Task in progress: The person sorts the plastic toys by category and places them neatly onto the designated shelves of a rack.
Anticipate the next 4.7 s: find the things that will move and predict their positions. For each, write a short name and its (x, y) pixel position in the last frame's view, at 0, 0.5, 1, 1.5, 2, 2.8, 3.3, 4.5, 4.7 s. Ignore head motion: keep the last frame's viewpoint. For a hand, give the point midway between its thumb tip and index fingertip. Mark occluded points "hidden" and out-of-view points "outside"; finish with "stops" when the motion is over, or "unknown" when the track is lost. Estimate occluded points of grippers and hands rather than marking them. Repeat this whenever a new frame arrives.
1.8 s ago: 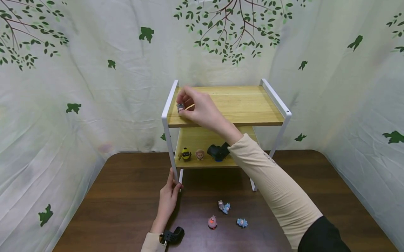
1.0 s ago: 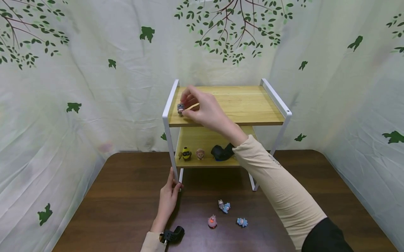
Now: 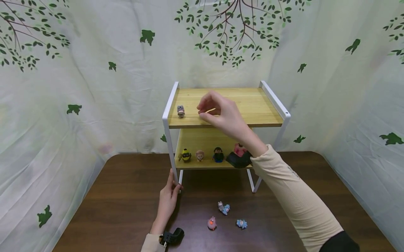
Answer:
right hand: (194, 111) (202, 116) (207, 121) (211, 129) (215, 141) (217, 160) (220, 169) (222, 188) (221, 191)

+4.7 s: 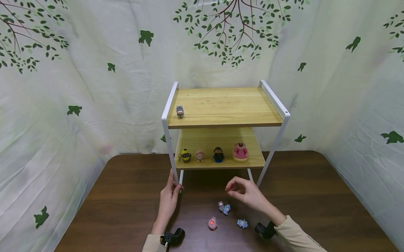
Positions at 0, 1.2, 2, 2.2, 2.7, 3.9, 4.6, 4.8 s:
light blue figurine: (226, 209) (226, 209) (226, 209) (226, 209) (226, 207) (227, 197) stops
right hand: (221, 190) (222, 205) (221, 207) (220, 207) (220, 205) (220, 194) stops

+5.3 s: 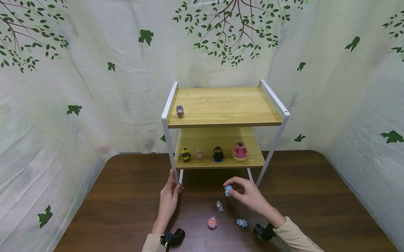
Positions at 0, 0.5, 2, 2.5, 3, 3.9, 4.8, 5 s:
light blue figurine: (229, 190) (228, 187) (228, 174) (228, 170) (227, 163) (224, 151) (219, 141) (218, 138)
right hand: (220, 188) (219, 185) (220, 173) (220, 169) (219, 162) (216, 151) (211, 141) (210, 138)

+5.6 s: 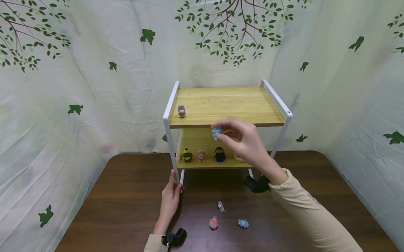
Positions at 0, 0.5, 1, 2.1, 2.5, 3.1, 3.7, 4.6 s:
light blue figurine: (217, 133) (213, 127) (211, 121) (205, 112) (203, 110) (200, 108) stops
right hand: (209, 133) (206, 127) (202, 120) (196, 111) (194, 108) (191, 106) stops

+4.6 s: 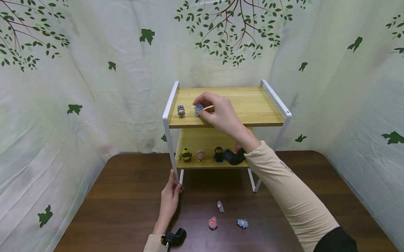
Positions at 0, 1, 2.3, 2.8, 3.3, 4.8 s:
right hand: (190, 108) (202, 109) (215, 121) (217, 130) (217, 141) (214, 180)

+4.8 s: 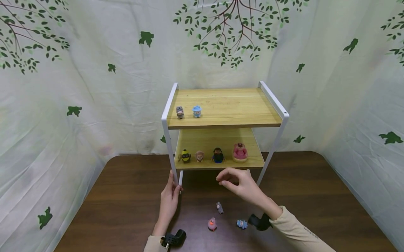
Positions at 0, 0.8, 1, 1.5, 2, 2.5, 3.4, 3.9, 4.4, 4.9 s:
blue and white figurine: (242, 224) (242, 224) (242, 224) (242, 224) (242, 224) (241, 223) (237, 213) (234, 208) (234, 204) (232, 205)
right hand: (213, 181) (214, 199) (215, 202) (221, 209) (227, 215) (231, 222) (227, 214) (225, 209) (224, 205) (223, 200)

